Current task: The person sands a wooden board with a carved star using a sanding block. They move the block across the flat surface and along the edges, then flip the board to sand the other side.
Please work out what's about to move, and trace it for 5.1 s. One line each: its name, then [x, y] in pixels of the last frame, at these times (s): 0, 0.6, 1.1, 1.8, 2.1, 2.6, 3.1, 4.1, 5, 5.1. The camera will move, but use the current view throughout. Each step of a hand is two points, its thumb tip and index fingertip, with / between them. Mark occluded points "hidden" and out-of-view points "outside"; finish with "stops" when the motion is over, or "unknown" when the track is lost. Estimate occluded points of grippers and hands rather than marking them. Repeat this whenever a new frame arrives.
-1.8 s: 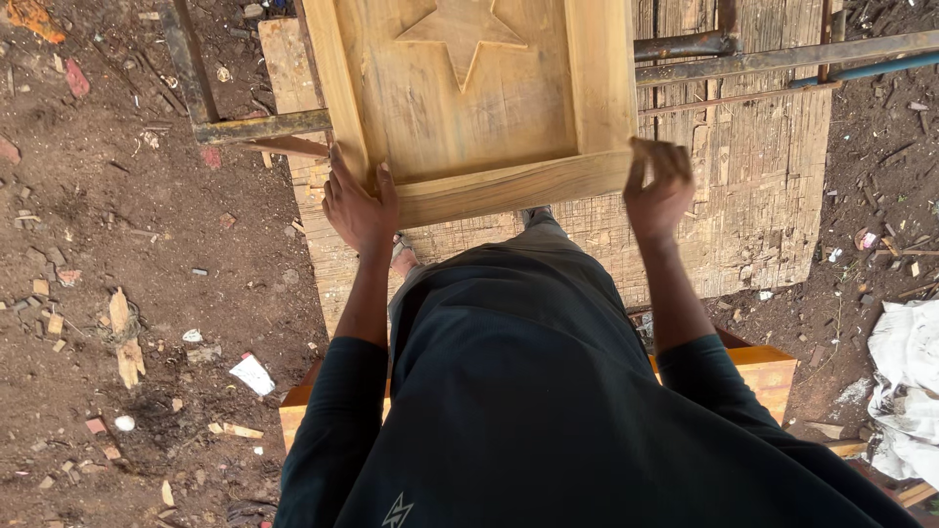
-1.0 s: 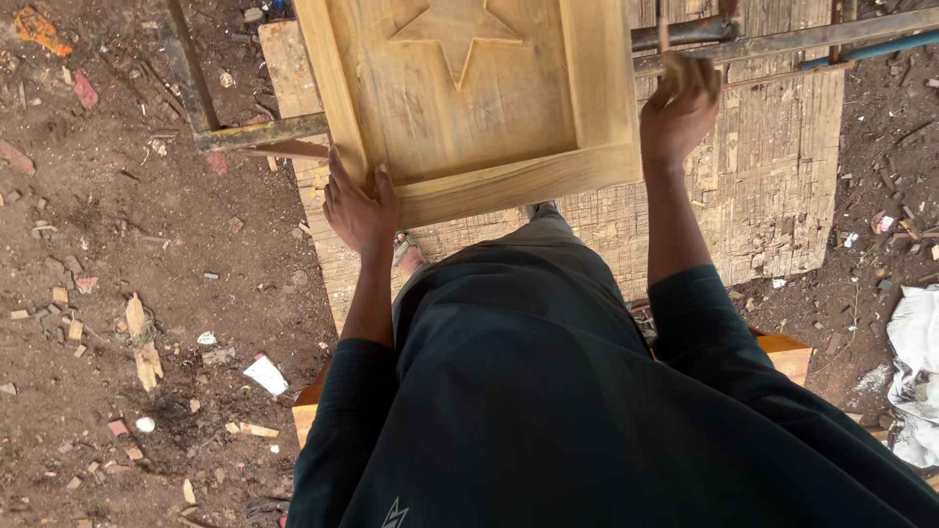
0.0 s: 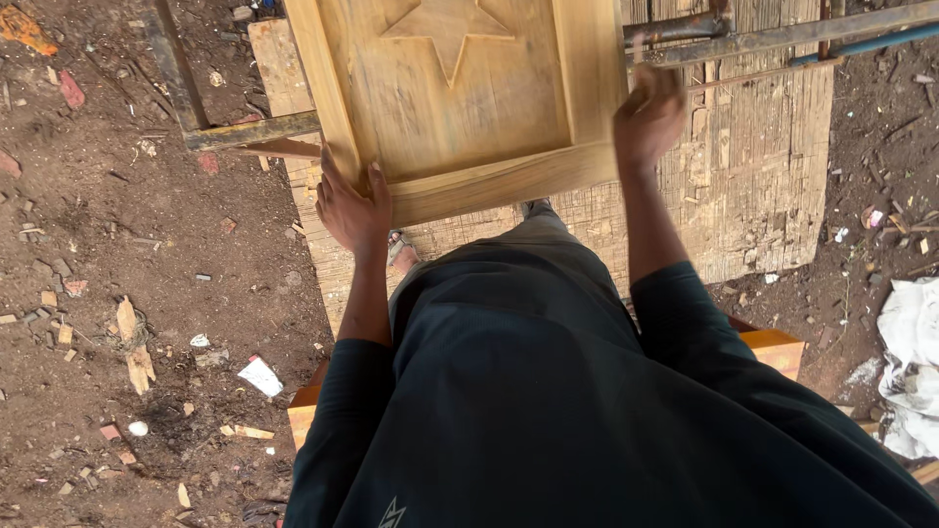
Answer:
small reddish sandpaper piece: [638, 53] [655, 39] [612, 68] [617, 82] [627, 91] [640, 96] [635, 102] hidden hidden hidden
right hand: [653, 91]/[635, 80] [657, 76]/[645, 70] [643, 85]/[631, 78] [636, 95]/[639, 85] [639, 105]/[638, 95] [652, 112]/[651, 110] [620, 113]/[638, 79] [596, 22]/outside [595, 98]/[609, 54] [604, 157]/[619, 111]

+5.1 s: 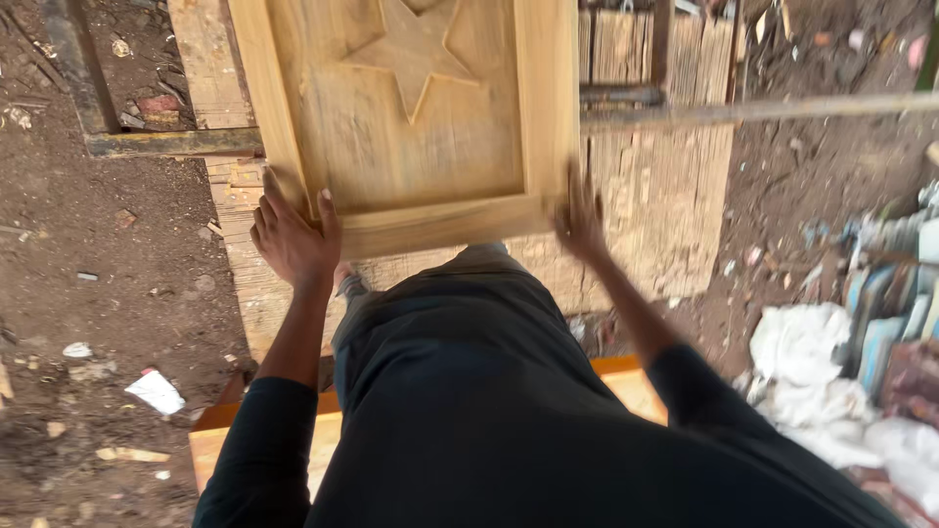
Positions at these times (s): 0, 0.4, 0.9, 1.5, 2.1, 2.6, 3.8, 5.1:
left hand: [328, 183]/[268, 164] [332, 187]/[274, 166] [328, 186]/[271, 163] [323, 191]/[265, 170] [318, 181]/[258, 163] [325, 188]/[265, 165] [335, 185]/[277, 159] [338, 180]/[297, 151]
right hand: [556, 197]/[574, 154] [561, 68]/[569, 31] [561, 213]/[589, 172] [567, 128]/[588, 89] [563, 181]/[584, 135] [572, 174]/[596, 137] [568, 185]/[595, 145] [510, 270]/[497, 214]

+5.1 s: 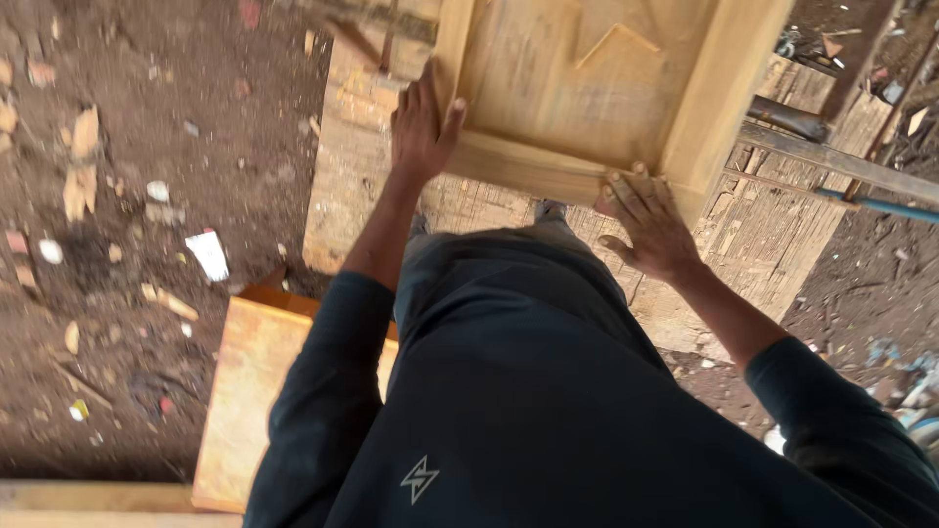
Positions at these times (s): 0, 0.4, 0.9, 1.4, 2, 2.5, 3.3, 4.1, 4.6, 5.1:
small reddish sandpaper piece: [610, 202] [386, 158] hidden hidden hidden [453, 145] [401, 146] [645, 176] [639, 184] [644, 169]
left hand: [457, 97]/[426, 56] [303, 146]/[302, 140] [327, 355]/[344, 361] [251, 262]/[260, 260] [357, 90]/[352, 88] [361, 80]/[363, 97] [380, 77]/[364, 51] [389, 94]/[398, 109] [384, 80]/[381, 79] [385, 81]/[391, 97]
right hand: [589, 238]/[596, 180] [400, 199]/[384, 141] [431, 170]/[418, 113] [508, 216]/[500, 168] [442, 197]/[429, 144] [449, 193]/[449, 135] [415, 203]/[404, 137] [612, 197]/[647, 156] [606, 209]/[642, 170] [596, 204]/[650, 148]

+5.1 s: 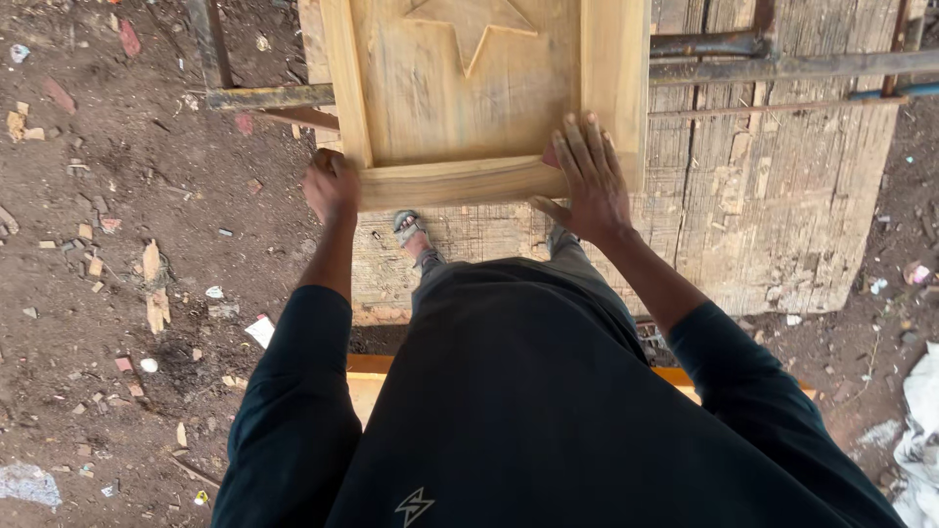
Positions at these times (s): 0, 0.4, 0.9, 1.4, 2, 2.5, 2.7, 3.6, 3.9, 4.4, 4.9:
small reddish sandpaper piece: [559, 153] [471, 170] [572, 176] [548, 174] [479, 173] [391, 182] [424, 163] [578, 73] [583, 131] [571, 129] [571, 155]
right hand: [526, 200]/[557, 131] [459, 219]/[468, 155] [550, 218]/[558, 164] [523, 215]/[530, 171] [470, 215]/[471, 158] [403, 227]/[392, 163] [486, 221]/[483, 168] [549, 114]/[589, 59] [555, 150]/[595, 97] [543, 147]/[579, 100] [544, 174]/[585, 125]

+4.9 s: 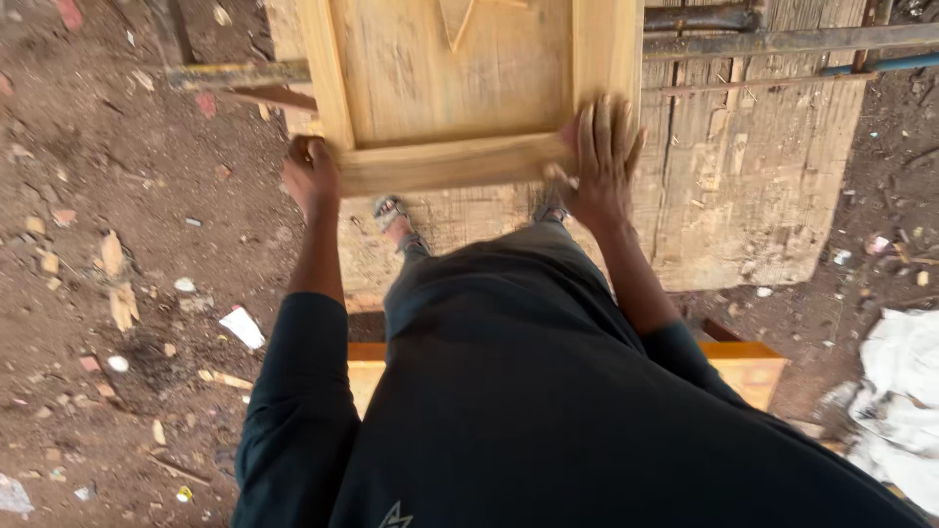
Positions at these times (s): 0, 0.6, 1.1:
small reddish sandpaper piece: [577, 135] [584, 159] [569, 126]
left hand: [308, 142]/[322, 146] [329, 163]/[332, 162] [307, 142]/[311, 137]
right hand: [549, 156]/[591, 102] [556, 140]/[589, 88] [554, 135]/[585, 79]

